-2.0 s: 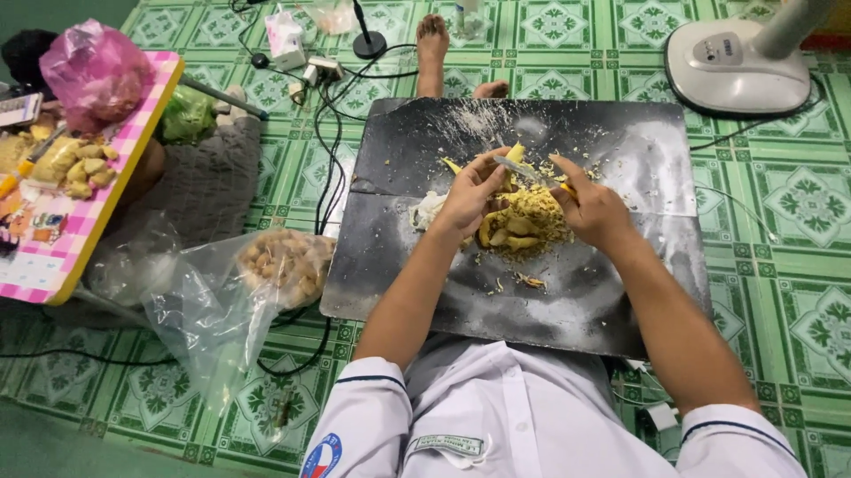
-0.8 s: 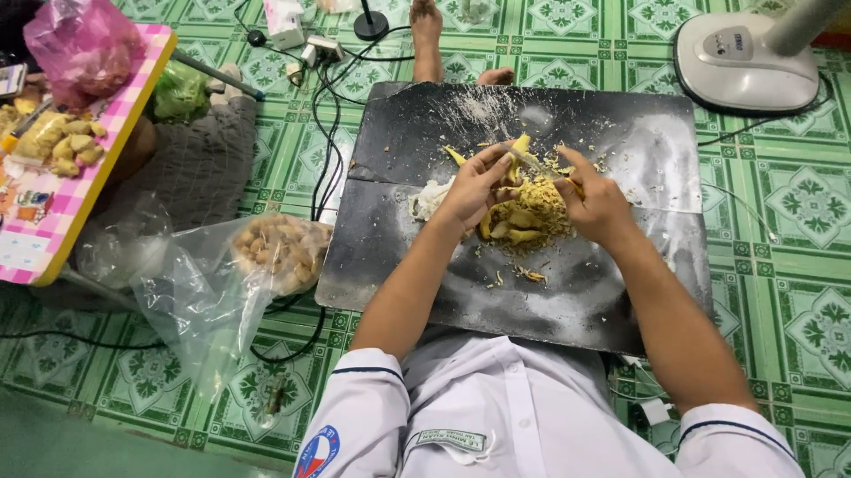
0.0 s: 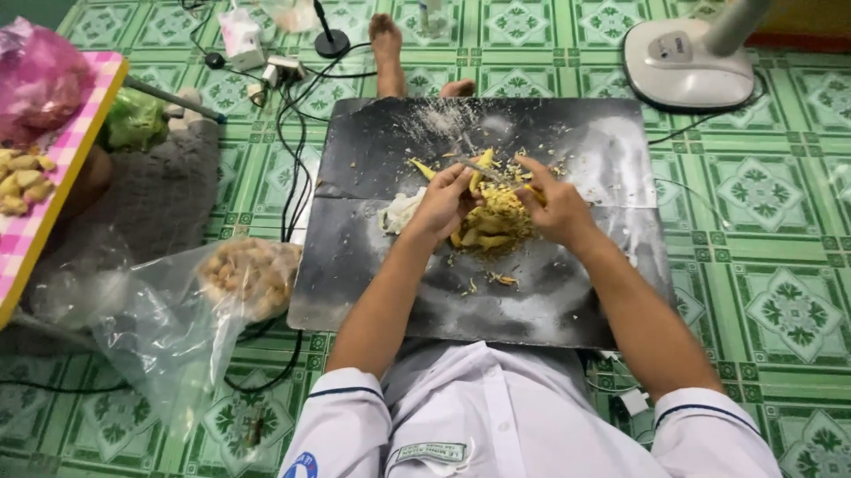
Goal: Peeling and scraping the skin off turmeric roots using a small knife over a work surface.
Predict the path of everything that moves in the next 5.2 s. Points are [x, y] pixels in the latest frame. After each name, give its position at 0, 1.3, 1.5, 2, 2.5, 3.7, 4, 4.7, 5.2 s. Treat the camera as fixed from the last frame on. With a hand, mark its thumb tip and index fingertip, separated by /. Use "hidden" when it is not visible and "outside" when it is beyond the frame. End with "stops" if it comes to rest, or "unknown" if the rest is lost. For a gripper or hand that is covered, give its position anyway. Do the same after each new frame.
small knife with orange-yellow handle: [505, 179] [505, 187] [507, 189] [509, 186] [515, 177] [512, 180] [516, 178] [641, 156] [552, 169]
right hand: [514, 195]/[517, 160] [510, 198]/[512, 162] [512, 196]/[511, 162] [512, 197]/[512, 162] [521, 188]/[525, 153] [523, 192]/[525, 158] [524, 188]/[528, 155] [632, 138]/[619, 126] [546, 167]/[561, 138]

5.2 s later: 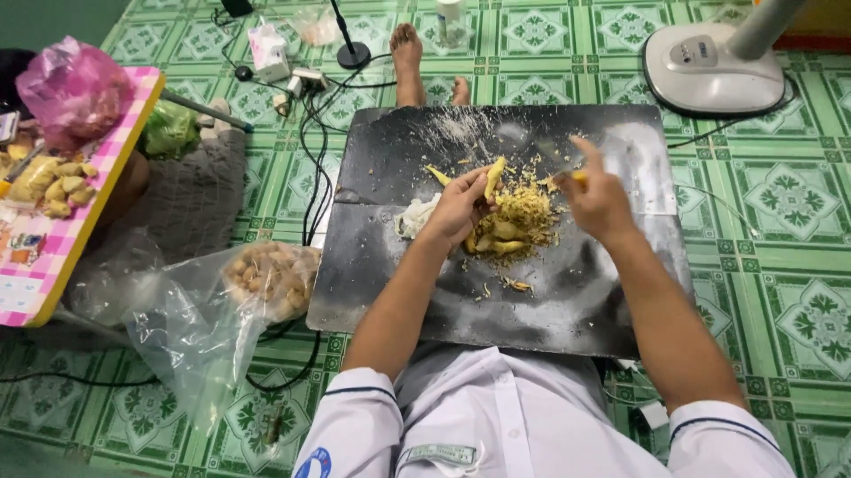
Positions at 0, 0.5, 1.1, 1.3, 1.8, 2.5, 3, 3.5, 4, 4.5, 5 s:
small knife with orange-yellow handle: [564, 174] [536, 184] [528, 185] stops
right hand: [557, 172]/[573, 143] [537, 192]/[538, 161] [532, 200]/[540, 161] [534, 198]/[538, 161] [530, 201]/[535, 163] [529, 200]/[533, 162] [527, 201]/[540, 158] [529, 200]/[541, 154] [532, 196]/[545, 153] [528, 200]/[537, 161] [530, 198]/[534, 162]

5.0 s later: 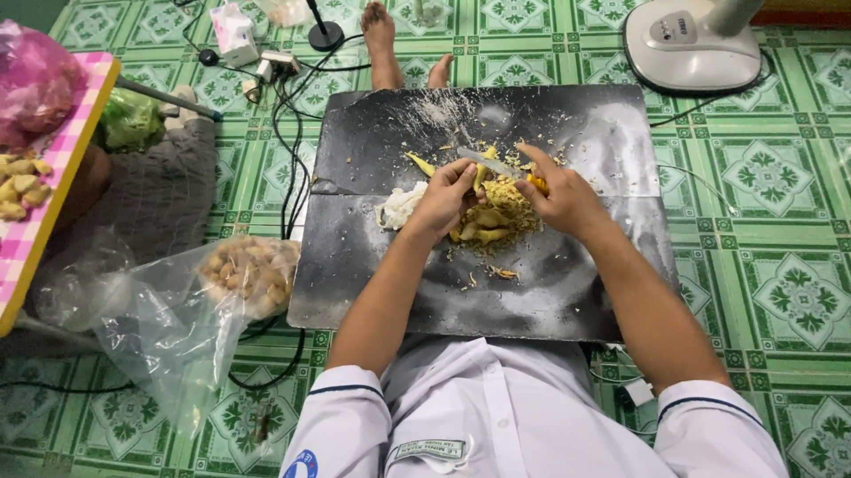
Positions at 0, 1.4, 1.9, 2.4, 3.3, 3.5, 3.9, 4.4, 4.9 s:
small knife with orange-yellow handle: [512, 171] [541, 163] [540, 158] [507, 164] [509, 168] [514, 162] stops
peeled yellow turmeric root: [484, 165] [466, 161] [467, 161] [474, 163] [475, 165] stops
left hand: [472, 163]/[486, 165] [455, 161]/[464, 149] [456, 161]/[465, 150] [462, 162]/[469, 155] [463, 163]/[472, 154] stops
right hand: [516, 184]/[519, 146] [553, 163]/[561, 133] [547, 167]/[563, 134] [514, 178]/[523, 138] [514, 182]/[522, 144] [522, 173]/[529, 138] [522, 174]/[532, 139] stops

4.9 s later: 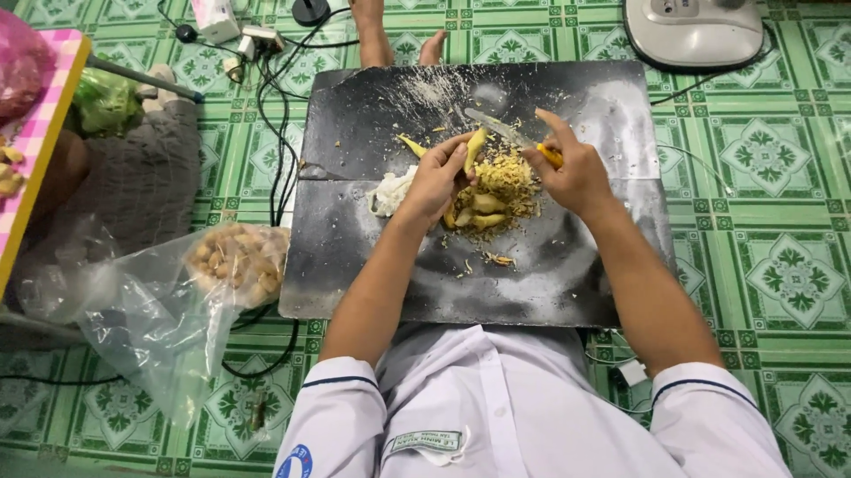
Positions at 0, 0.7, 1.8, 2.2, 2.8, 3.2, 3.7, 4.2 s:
small knife with orange-yellow handle: [521, 138] [507, 147] [508, 153] [509, 150] [502, 151] [512, 146] stops
left hand: [462, 143]/[474, 132] [461, 142]/[471, 133] [462, 143]/[471, 130] [467, 142]/[471, 128] [462, 144]/[471, 129] [458, 139]/[465, 115] [465, 139]/[479, 125] [471, 145]/[485, 143]
right hand: [525, 152]/[538, 112] [517, 161]/[533, 115] [515, 161]/[523, 120] stops

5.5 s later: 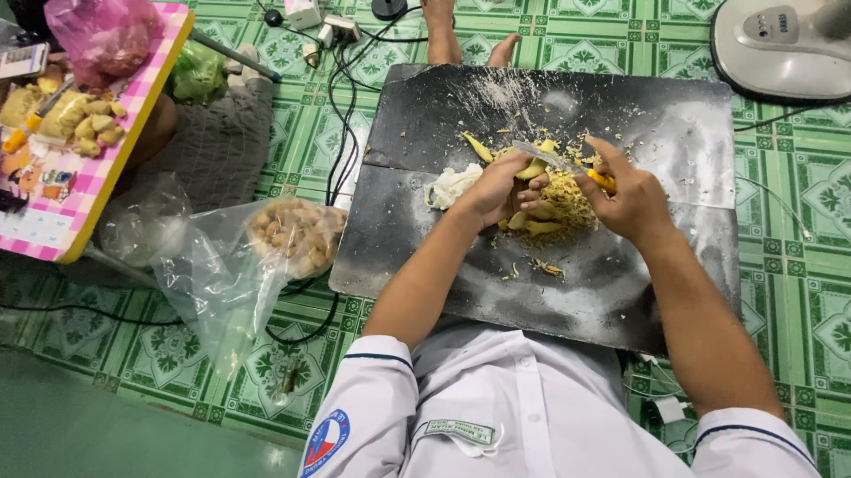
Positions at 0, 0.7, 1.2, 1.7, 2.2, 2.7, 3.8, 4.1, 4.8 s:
small knife with orange-yellow handle: [570, 167] [572, 163] [559, 173] [724, 134] [623, 153] [565, 171] [556, 187] [563, 185] [571, 178]
right hand: [575, 180]/[592, 139] [577, 177]/[593, 135] [569, 187]/[578, 147] [721, 121]/[684, 106] [602, 145]/[625, 109] [562, 179]/[572, 142] [556, 200]/[558, 160] [563, 196]/[562, 156] [563, 192]/[570, 150]

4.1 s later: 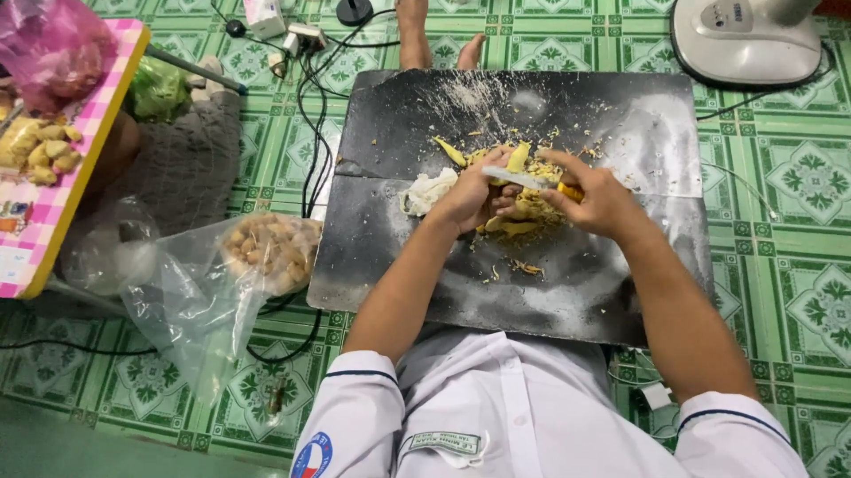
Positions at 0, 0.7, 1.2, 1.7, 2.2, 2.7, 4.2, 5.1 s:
small knife with orange-yellow handle: [541, 183] [548, 176] [545, 168] [526, 183] [523, 175] [525, 182] [526, 187] [537, 169]
peeled yellow turmeric root: [515, 162] [513, 168] [508, 165] [504, 163] [500, 158] [507, 164] [506, 168] [499, 172]
left hand: [507, 154]/[522, 153] [505, 160]/[518, 154] [501, 158]/[512, 153] [499, 155]/[510, 155] [496, 152]/[505, 152] [499, 157]/[507, 163] [498, 167]/[519, 146] [496, 162]/[516, 146]
right hand: [542, 194]/[538, 154] [541, 190]/[546, 148] [543, 181]/[551, 133] [531, 194]/[541, 142] [534, 187]/[545, 138] [533, 194]/[542, 143] [530, 199]/[530, 154] [537, 183]/[543, 145]

